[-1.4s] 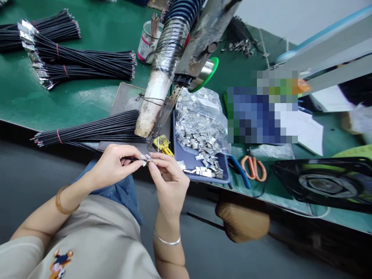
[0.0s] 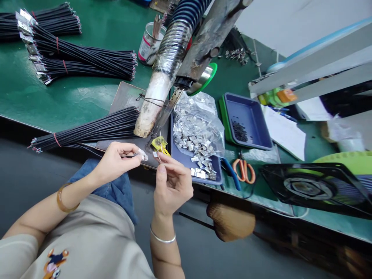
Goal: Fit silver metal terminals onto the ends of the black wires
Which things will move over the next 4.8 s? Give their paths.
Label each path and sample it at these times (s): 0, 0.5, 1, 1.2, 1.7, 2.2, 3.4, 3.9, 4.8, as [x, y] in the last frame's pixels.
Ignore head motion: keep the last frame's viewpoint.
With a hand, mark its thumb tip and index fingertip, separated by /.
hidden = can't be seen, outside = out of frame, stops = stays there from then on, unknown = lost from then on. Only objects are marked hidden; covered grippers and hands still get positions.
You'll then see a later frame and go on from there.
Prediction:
black wire: [128, 157] [129, 152] [131, 148] [131, 151] [131, 152] [129, 158] [130, 149] [131, 152] [128, 162]
silver metal terminal: [155, 154] [146, 153] [147, 151] [147, 151] [148, 152] [147, 162] [147, 150] [148, 153] [151, 161]
thin solder wire: [161, 146] [161, 147] [162, 145] [162, 144] [162, 142] hidden hidden hidden [169, 150]
left hand: [143, 160]/[144, 163] [145, 156]/[145, 160] [144, 150]/[145, 154] [144, 152]/[144, 157] [144, 154]/[144, 159] [143, 162]/[140, 166] [143, 152]/[145, 155] [143, 155]/[144, 160] [140, 164]/[143, 168]
right hand: [158, 165]/[158, 165] [146, 165]/[147, 167] [149, 159]/[149, 162] [149, 158]/[149, 163] [149, 159]/[149, 164] [150, 163]/[150, 167] [149, 155]/[148, 159] [150, 157]/[150, 161] [162, 165]/[159, 165]

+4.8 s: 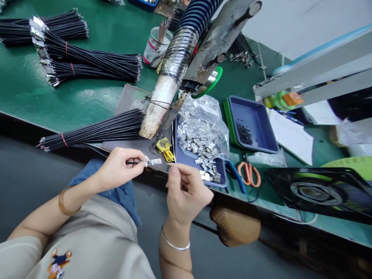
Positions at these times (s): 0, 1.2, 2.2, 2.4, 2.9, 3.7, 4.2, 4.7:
black wire: [133, 163] [134, 150] [134, 176] [96, 155] hidden hidden hidden hidden
silver metal terminal: [156, 161] [150, 149] [149, 179] hidden hidden hidden hidden hidden
thin solder wire: [174, 151] hidden hidden [203, 156] hidden hidden hidden [160, 146]
left hand: [145, 164]/[147, 169] [150, 150]/[146, 155] [141, 178]/[139, 184] [137, 177]/[138, 180] [131, 137]/[132, 142] [148, 165]/[145, 165] [149, 166]/[149, 170] [148, 163]/[142, 166]
right hand: [167, 166]/[164, 166] [155, 157]/[155, 161] [215, 189]/[216, 183] [206, 168]/[207, 170] [192, 162]/[196, 166] [157, 163]/[153, 165] [153, 164]/[151, 168] [149, 163]/[146, 162]

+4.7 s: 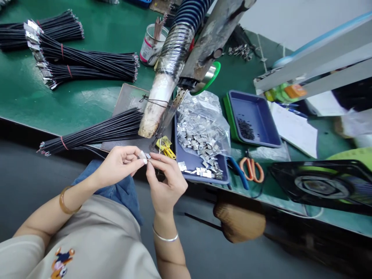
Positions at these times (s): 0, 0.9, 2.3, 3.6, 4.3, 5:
black wire: [129, 160] [131, 159] [136, 152] [135, 151] [140, 161] [133, 161]
silver metal terminal: [148, 157] [153, 163] [152, 151] [152, 152] [158, 162] [156, 158]
thin solder wire: [160, 146] hidden hidden hidden hidden [172, 154]
left hand: [148, 163]/[142, 166] [146, 162]/[143, 165] [150, 154]/[149, 158] [149, 153]/[148, 158] [148, 161]/[153, 165] [146, 162]/[150, 166]
right hand: [149, 162]/[147, 162] [160, 167]/[159, 167] [154, 156]/[154, 160] [154, 156]/[155, 158] [163, 158]/[165, 162] [170, 167]/[173, 168]

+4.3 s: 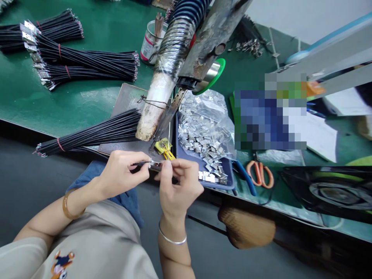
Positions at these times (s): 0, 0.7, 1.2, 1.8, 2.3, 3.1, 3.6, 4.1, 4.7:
black wire: [137, 164] [129, 165] [129, 162] [130, 157] [132, 155] [133, 158] [133, 159] [128, 183] hidden
silver metal terminal: [156, 166] [153, 162] [148, 161] [148, 156] [150, 154] [150, 155] [150, 158] [144, 188] hidden
thin solder wire: hidden [170, 158] [167, 150] [164, 142] [166, 138] [166, 138] [193, 158] [222, 181] hidden
left hand: [145, 164]/[150, 169] [143, 166]/[147, 170] [146, 165]/[148, 168] [146, 158]/[145, 162] [145, 157]/[144, 162] [145, 157]/[144, 162] [145, 159]/[144, 165] [137, 185]/[138, 191] [130, 143]/[129, 148]
right hand: [161, 162]/[162, 166] [168, 171]/[170, 173] [153, 165]/[152, 165] [151, 162]/[152, 167] [151, 161]/[152, 167] [151, 159]/[151, 163] [153, 161]/[152, 164] [181, 187]/[184, 185] [199, 154]/[203, 161]

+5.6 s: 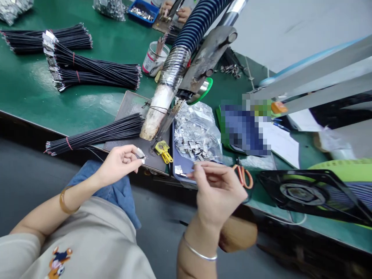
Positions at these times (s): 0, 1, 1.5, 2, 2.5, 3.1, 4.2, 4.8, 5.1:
black wire: [98, 155] [132, 163] [132, 166] [132, 166] [131, 167] [131, 162] [135, 155] stops
silver metal terminal: [191, 174] [148, 160] [147, 159] [149, 159] [152, 158] [155, 164] [155, 152] [152, 153] [153, 156]
thin solder wire: hidden hidden hidden hidden hidden [163, 155] [161, 147] [161, 147] hidden
left hand: [144, 163]/[142, 162] [150, 166]/[147, 170] [147, 166]/[145, 169] [148, 166]/[145, 173] [145, 166]/[143, 169] [147, 167]/[145, 169] [149, 153]/[146, 158] [148, 155]/[146, 160] [149, 159]/[150, 163]
right hand: [193, 164]/[195, 171] [151, 165]/[149, 166] [150, 164]/[149, 165] [151, 166]/[149, 165] [156, 166]/[153, 164] [159, 169]/[160, 171] [154, 160]/[153, 162] [153, 163]/[151, 166] [156, 160]/[156, 159]

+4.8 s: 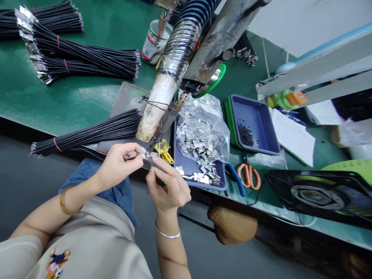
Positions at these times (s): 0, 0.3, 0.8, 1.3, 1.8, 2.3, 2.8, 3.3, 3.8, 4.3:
black wire: [130, 157] [130, 160] [131, 157] [132, 156] [131, 158] [128, 166] [128, 164] [131, 157] [131, 156] [128, 181]
silver metal terminal: [149, 155] [150, 158] [149, 155] [150, 155] [150, 158] [150, 167] [148, 163] [148, 155] [150, 155] [143, 183]
thin solder wire: [159, 149] hidden hidden hidden hidden [154, 155] [158, 150] [161, 145] [164, 140] hidden
left hand: [144, 158]/[142, 163] [145, 163]/[146, 167] [144, 159]/[142, 163] [145, 157]/[145, 162] [143, 160]/[145, 165] [143, 171]/[141, 174] [144, 167]/[143, 172] [145, 157]/[142, 164] [146, 157]/[143, 164] [138, 181]/[139, 186]
right hand: [150, 166]/[147, 171] [153, 162]/[153, 162] [151, 162]/[150, 163] [152, 161]/[151, 163] [150, 161]/[151, 165] [155, 168]/[156, 172] [170, 173]/[173, 170] [150, 161]/[151, 162] [151, 163]/[152, 168] unknown

